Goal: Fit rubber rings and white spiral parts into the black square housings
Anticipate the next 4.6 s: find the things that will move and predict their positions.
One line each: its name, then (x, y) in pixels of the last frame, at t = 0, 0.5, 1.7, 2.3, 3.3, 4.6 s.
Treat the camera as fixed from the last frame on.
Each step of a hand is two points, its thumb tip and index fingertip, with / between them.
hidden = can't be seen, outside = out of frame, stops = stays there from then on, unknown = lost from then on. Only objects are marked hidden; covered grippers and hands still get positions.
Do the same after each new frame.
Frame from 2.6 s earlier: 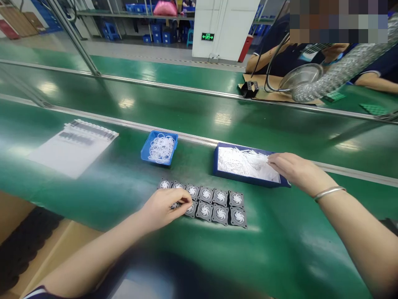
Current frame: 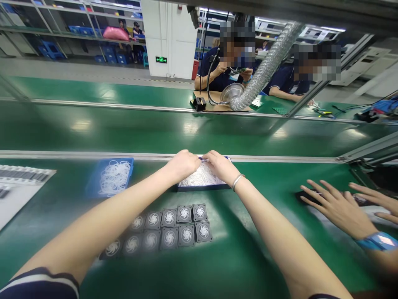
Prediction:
left hand: (195, 163)/(195, 167) (152, 182)/(151, 185) (130, 219)/(133, 219) (121, 214)/(129, 205) (201, 176)/(205, 176) (204, 169)/(204, 173)
right hand: (208, 161)/(202, 159) (203, 161)/(204, 164) (124, 241)/(124, 241) (109, 256)/(130, 240) (226, 170)/(230, 167) (230, 168)/(228, 169)

